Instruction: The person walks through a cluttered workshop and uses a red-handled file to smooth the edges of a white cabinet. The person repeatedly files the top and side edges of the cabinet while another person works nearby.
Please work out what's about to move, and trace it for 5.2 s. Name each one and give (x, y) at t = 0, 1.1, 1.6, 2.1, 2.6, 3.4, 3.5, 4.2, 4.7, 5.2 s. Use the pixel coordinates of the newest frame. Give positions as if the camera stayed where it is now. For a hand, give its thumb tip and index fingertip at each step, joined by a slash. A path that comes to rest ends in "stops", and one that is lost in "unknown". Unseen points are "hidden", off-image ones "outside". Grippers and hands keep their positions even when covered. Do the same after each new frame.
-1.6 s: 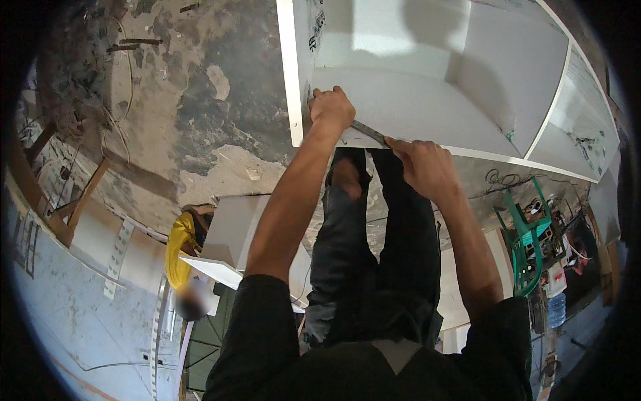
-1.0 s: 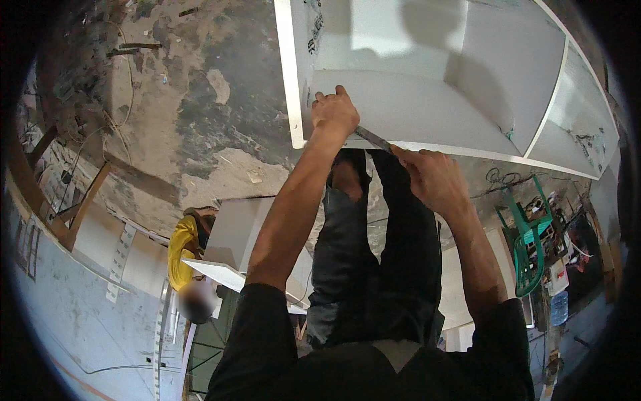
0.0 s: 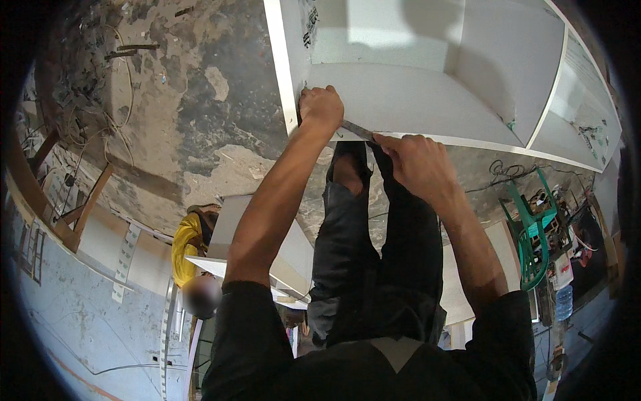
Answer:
red-handled flat metal file: (358, 130) (347, 132) (367, 128) (377, 123) (381, 128) (386, 128) (385, 136) (383, 125) (391, 132) (391, 134)
left hand: (330, 106)/(323, 96) (328, 105)/(324, 92) (343, 105)/(334, 90) (351, 106)/(342, 89) (357, 107)/(344, 87) (356, 104)/(341, 84) (352, 108)/(338, 85) (351, 107)/(335, 87) (357, 113)/(338, 86) (356, 112)/(336, 87)
right hand: (395, 152)/(383, 138) (376, 160)/(369, 145) (401, 151)/(392, 138) (415, 146)/(404, 133) (418, 155)/(408, 142) (424, 150)/(414, 138) (423, 156)/(413, 145) (424, 146)/(413, 135) (433, 156)/(421, 143) (434, 158)/(422, 146)

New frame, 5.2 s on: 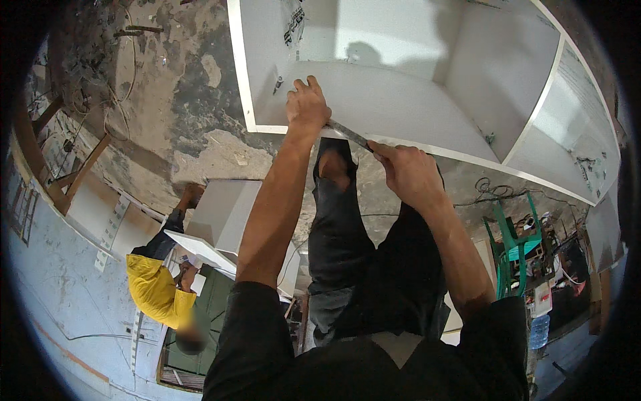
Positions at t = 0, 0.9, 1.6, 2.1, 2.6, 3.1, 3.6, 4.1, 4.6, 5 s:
red-handled flat metal file: (349, 133) (359, 130) (355, 129) (329, 128) (329, 132) (355, 133) (374, 133) (376, 132) (377, 141) (382, 141)
left hand: (322, 110)/(306, 85) (331, 107)/(317, 82) (326, 106)/(315, 80) (300, 102)/(290, 81) (304, 107)/(293, 81) (330, 107)/(323, 83) (345, 110)/(335, 85) (343, 106)/(335, 83) (347, 112)/(337, 88) (349, 110)/(340, 86)
right hand: (385, 160)/(374, 147) (394, 151)/(385, 140) (389, 151)/(381, 141) (361, 152)/(352, 144) (361, 161)/(354, 150) (387, 159)/(381, 147) (407, 159)/(401, 148) (412, 155)/(403, 143) (414, 161)/(406, 150) (415, 164)/(409, 154)

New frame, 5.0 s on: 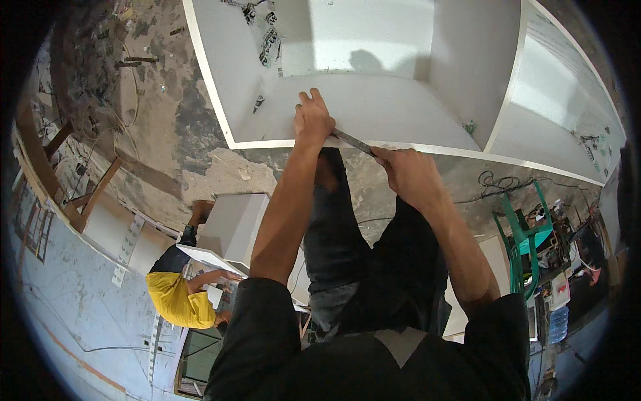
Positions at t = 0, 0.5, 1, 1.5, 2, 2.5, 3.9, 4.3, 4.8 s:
red-handled flat metal file: (354, 141) (354, 141) (360, 133) (368, 138) (371, 134) (374, 136) (421, 111) (413, 118) (394, 128)
left hand: (323, 116)/(313, 94) (322, 120)/(310, 96) (330, 112)/(318, 93) (335, 113)/(327, 97) (338, 112)/(327, 92) (341, 113)/(332, 93) (357, 152)/(359, 125) (367, 153)/(374, 129) (361, 116)/(351, 99)
right hand: (383, 160)/(377, 151) (389, 161)/(379, 150) (393, 149)/(385, 142) (400, 152)/(394, 144) (404, 149)/(394, 141) (408, 153)/(398, 144) (454, 143)/(448, 131) (447, 149)/(441, 138) (435, 156)/(427, 144)

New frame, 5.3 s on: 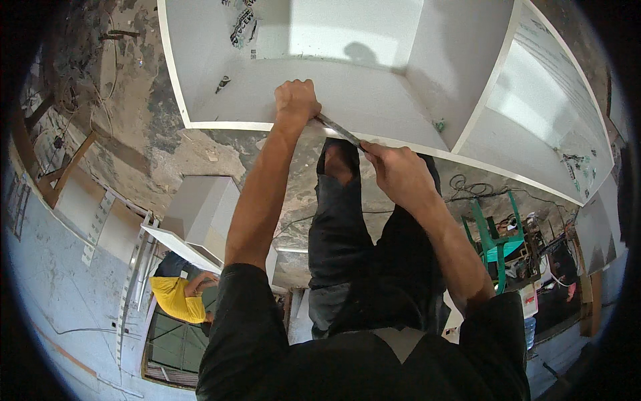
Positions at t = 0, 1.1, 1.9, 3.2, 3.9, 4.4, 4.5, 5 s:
red-handled flat metal file: (340, 129) (336, 128) (349, 130) (367, 132) (371, 132) (376, 137) (377, 134) (384, 132)
left hand: (309, 100)/(305, 92) (299, 96)/(294, 81) (314, 93)/(309, 79) (330, 95)/(326, 82) (335, 96)/(331, 81) (337, 98)/(333, 81) (338, 97)/(333, 80) (345, 97)/(339, 80)
right hand: (373, 157)/(366, 145) (371, 150)/(364, 142) (383, 152)/(377, 146) (400, 156)/(395, 150) (405, 155)/(402, 153) (409, 158)/(404, 154) (409, 155)/(405, 151) (417, 154)/(413, 149)

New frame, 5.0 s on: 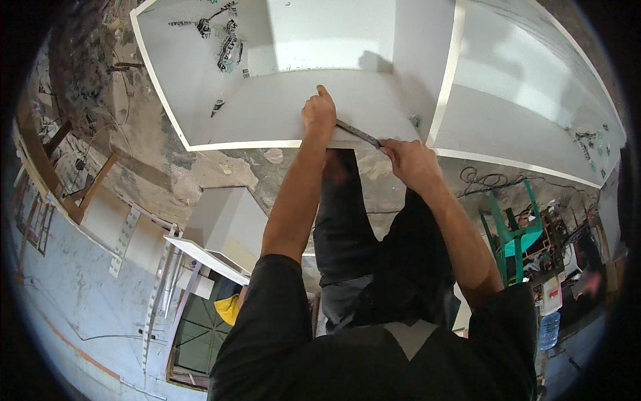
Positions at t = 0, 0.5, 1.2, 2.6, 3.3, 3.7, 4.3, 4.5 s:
red-handled flat metal file: (360, 133) (366, 133) (378, 141) (378, 145) (364, 137) (372, 135) (383, 141) (387, 136)
left hand: (325, 104)/(318, 90) (332, 103)/(324, 90) (343, 101)/(338, 94) (342, 109)/(337, 95) (331, 106)/(328, 92) (339, 104)/(336, 93) (351, 104)/(346, 94) (353, 103)/(348, 93)
right hand: (388, 151)/(386, 146) (397, 151)/(394, 148) (408, 157)/(405, 152) (410, 168)/(404, 160) (396, 161)/(390, 154) (404, 158)/(396, 151) (415, 163)/(408, 155) (416, 157)/(410, 150)

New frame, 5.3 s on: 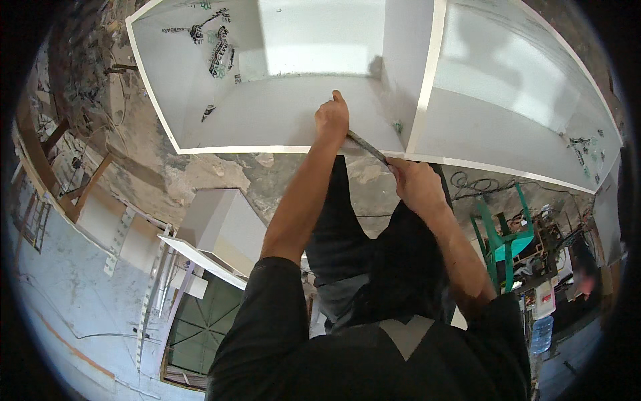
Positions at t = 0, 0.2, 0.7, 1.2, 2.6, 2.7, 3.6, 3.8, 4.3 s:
red-handled flat metal file: (369, 147) (369, 142) (375, 146) (378, 147) (386, 144) (391, 144) (490, 72) (466, 75) (419, 125)
left hand: (337, 109)/(333, 100) (337, 109)/(332, 98) (344, 109)/(339, 98) (347, 112)/(342, 99) (359, 109)/(352, 102) (363, 104)/(354, 101) (431, 62)/(424, 32) (401, 33)/(410, 27) (407, 55)/(412, 66)
right hand: (396, 170)/(391, 161) (397, 162)/(394, 156) (403, 169)/(398, 162) (408, 166)/(404, 160) (416, 167)/(414, 161) (419, 173)/(418, 163) (503, 153)/(502, 141) (483, 153)/(483, 133) (434, 191)/(435, 154)

